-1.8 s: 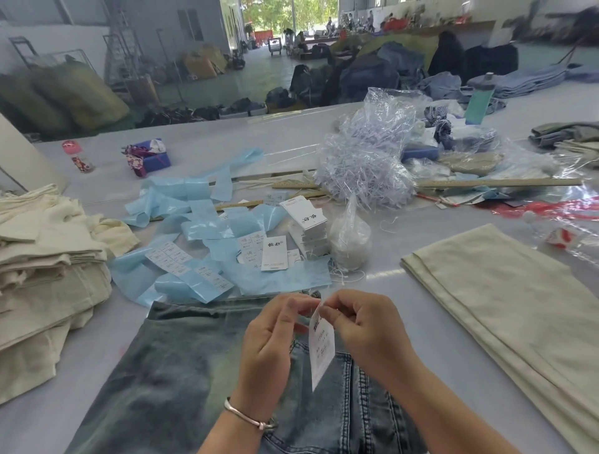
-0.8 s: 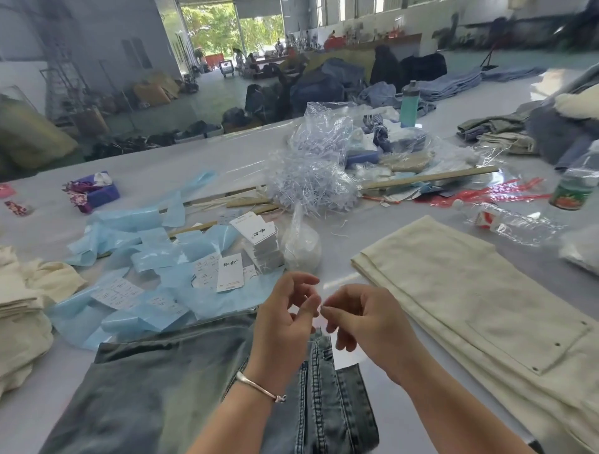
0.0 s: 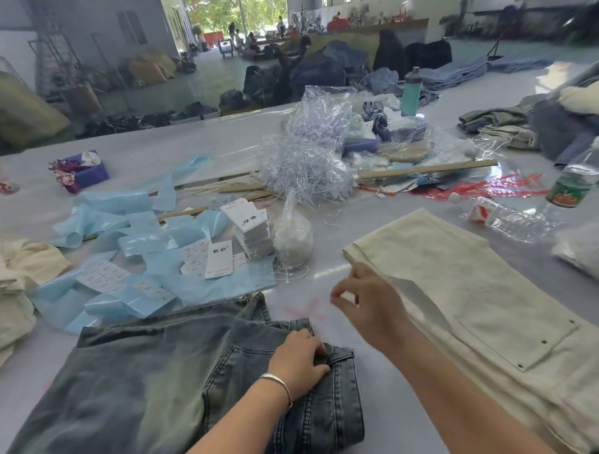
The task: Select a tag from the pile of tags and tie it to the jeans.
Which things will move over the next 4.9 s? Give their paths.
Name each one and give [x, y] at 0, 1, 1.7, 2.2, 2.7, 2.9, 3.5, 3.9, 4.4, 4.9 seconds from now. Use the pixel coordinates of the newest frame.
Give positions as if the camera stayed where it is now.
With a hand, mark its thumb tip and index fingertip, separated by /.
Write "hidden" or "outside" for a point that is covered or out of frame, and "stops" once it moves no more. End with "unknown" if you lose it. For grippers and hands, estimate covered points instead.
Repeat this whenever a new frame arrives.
white paper hang tag: [421, 301] [384, 314] [383, 317] [388, 325] [393, 333] [393, 338] [354, 338] [357, 342] [358, 345] [366, 345]
left hand: [330, 361]/[324, 348] [327, 342]/[326, 332] [323, 312]/[324, 323] [328, 316]/[329, 315] [321, 327]/[325, 328] [324, 328]/[327, 330] [332, 321]/[331, 328] [334, 316]/[335, 320] [338, 318]/[338, 324] [336, 320]/[329, 319]
right hand: [330, 294]/[332, 294] [341, 350]/[340, 352] [375, 350]/[354, 328] [371, 321]/[358, 323] [360, 338]/[350, 335] [346, 338]/[345, 336] [348, 325]/[347, 323] [346, 317]/[345, 312] [345, 319]/[345, 314] [340, 318]/[341, 308]

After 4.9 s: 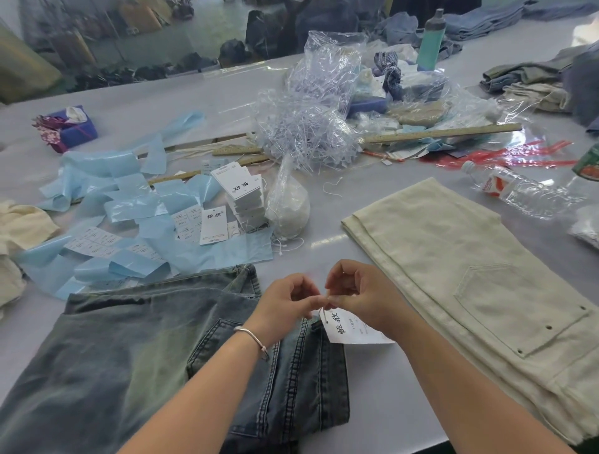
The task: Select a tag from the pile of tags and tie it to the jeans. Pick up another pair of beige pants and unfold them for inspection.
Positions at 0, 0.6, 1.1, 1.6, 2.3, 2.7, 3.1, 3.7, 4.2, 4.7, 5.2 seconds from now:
faded dark denim jeans: [183, 363] [183, 363] [172, 396] [251, 401] [489, 272] [476, 281] [457, 242] stops
white paper hang tag: [356, 328] [358, 330] [335, 337] hidden hidden hidden hidden hidden hidden hidden hidden
left hand: [326, 299]/[318, 298] [131, 349]/[124, 346] [69, 409]/[44, 396] [135, 377]/[127, 372] [422, 179]/[411, 160] [438, 263]/[438, 247] [337, 238]/[342, 228] outside outside outside outside
right hand: [329, 298]/[332, 288] [227, 330]/[247, 282] [202, 338]/[235, 293] [312, 361]/[309, 334] outside [493, 293]/[499, 270] [379, 232]/[389, 233] outside outside outside outside

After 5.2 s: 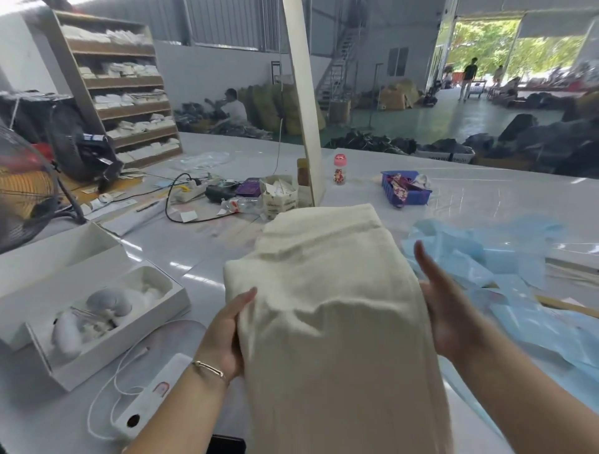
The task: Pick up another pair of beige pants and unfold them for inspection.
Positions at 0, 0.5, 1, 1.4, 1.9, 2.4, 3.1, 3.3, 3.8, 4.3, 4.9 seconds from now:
beige pants: [332, 323] [316, 338] [417, 315] outside outside outside outside outside outside outside outside
left hand: [264, 288]/[279, 294] [204, 269]/[243, 277] unknown
right hand: [405, 250]/[360, 270] [409, 307]/[387, 293] unknown

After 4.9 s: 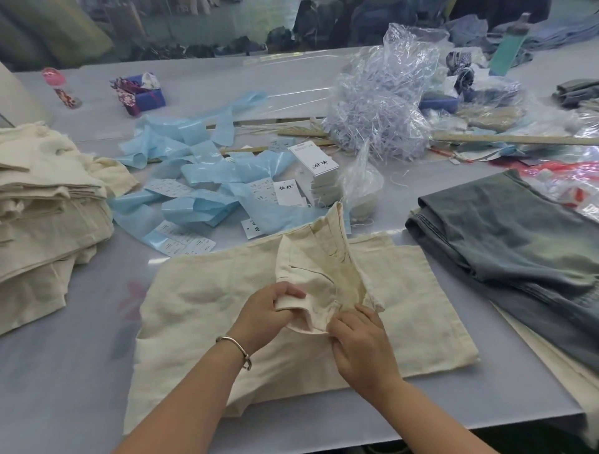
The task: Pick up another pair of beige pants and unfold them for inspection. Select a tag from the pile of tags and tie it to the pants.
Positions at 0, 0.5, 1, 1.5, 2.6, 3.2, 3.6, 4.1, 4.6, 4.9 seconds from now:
beige pants: [299, 314] [299, 317] [298, 320] [296, 319] [302, 325] [314, 324] stops
long light blue backing strip: [281, 217] [281, 217] [281, 217] [281, 217] [281, 217] [281, 217] [258, 209] [268, 169] [238, 160] [238, 160]
left hand: [295, 314]/[305, 297] [303, 298]/[289, 291] [311, 297]/[300, 319] [310, 307]/[295, 314] [303, 320]/[306, 324] [273, 266]/[277, 265] [231, 243]/[236, 241] [216, 217]/[218, 210] [215, 207]/[220, 206] [203, 207]/[192, 219]
right hand: [340, 339]/[335, 340] [317, 300]/[318, 307] [315, 292]/[315, 295] [312, 295]/[310, 294] [320, 292]/[322, 294] [286, 221]/[285, 221] [244, 217]/[260, 194] [278, 184]/[287, 171] [258, 205]/[250, 203] [227, 191]/[225, 184]

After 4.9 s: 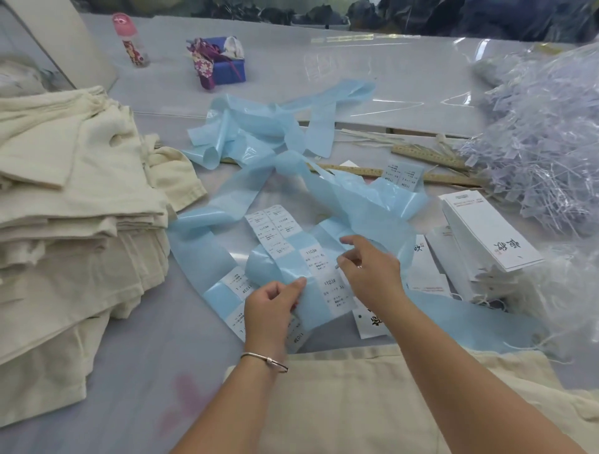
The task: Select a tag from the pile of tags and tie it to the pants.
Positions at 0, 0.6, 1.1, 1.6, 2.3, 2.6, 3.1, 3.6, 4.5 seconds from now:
white paper hang tag: [423, 262] [423, 262] [423, 262] [423, 262] [423, 262] [423, 262] [423, 262] [410, 255] [407, 258]
small white size sticker: [316, 262] [311, 277] [315, 284] [319, 284] [404, 299] [428, 326] [440, 198] [418, 211] [388, 201]
blue backing strip with stickers: [299, 271] [298, 288] [298, 288] [302, 289] [302, 279] stops
left hand: [305, 278]/[292, 306] [296, 290]/[286, 236] [294, 269]/[301, 254] [300, 268]/[307, 250] [327, 278]/[305, 248] [412, 325]/[417, 328] [417, 273]/[444, 204] [386, 279]/[412, 217] [389, 283]/[384, 208]
right hand: [342, 255]/[338, 239] [317, 272]/[308, 251] [313, 271]/[316, 267] [321, 272]/[324, 272] [420, 289]/[424, 292] [448, 308]/[447, 297] [415, 282]/[434, 270] [402, 276]/[428, 253] [429, 239]/[429, 249]

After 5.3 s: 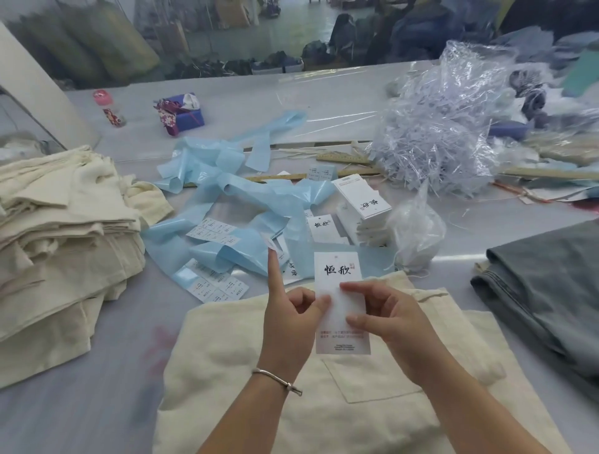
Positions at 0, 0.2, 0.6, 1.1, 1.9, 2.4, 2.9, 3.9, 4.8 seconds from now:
white paper hang tag: [341, 302] [370, 325] [415, 332] [417, 341] [432, 347] [425, 351] [411, 347] [346, 304] [372, 316]
small white size sticker: [304, 223] [312, 237] [335, 277] [387, 315] [398, 324] [407, 322] [394, 333] [341, 308] [358, 316]
left hand: [326, 295]/[273, 246] [344, 308]/[290, 258] [343, 302]/[336, 280] [389, 334]/[385, 327] [415, 340]/[383, 321] [401, 343]/[348, 276] [392, 359]/[373, 319] [336, 302]/[339, 293] [357, 300]/[364, 291]
right hand: [348, 320]/[341, 287] [370, 336]/[364, 298] [403, 346]/[398, 301] [399, 366]/[392, 301] [399, 364]/[397, 305] [410, 344]/[395, 313] [398, 306]/[399, 298] [425, 280]/[413, 273] [418, 287]/[427, 285]

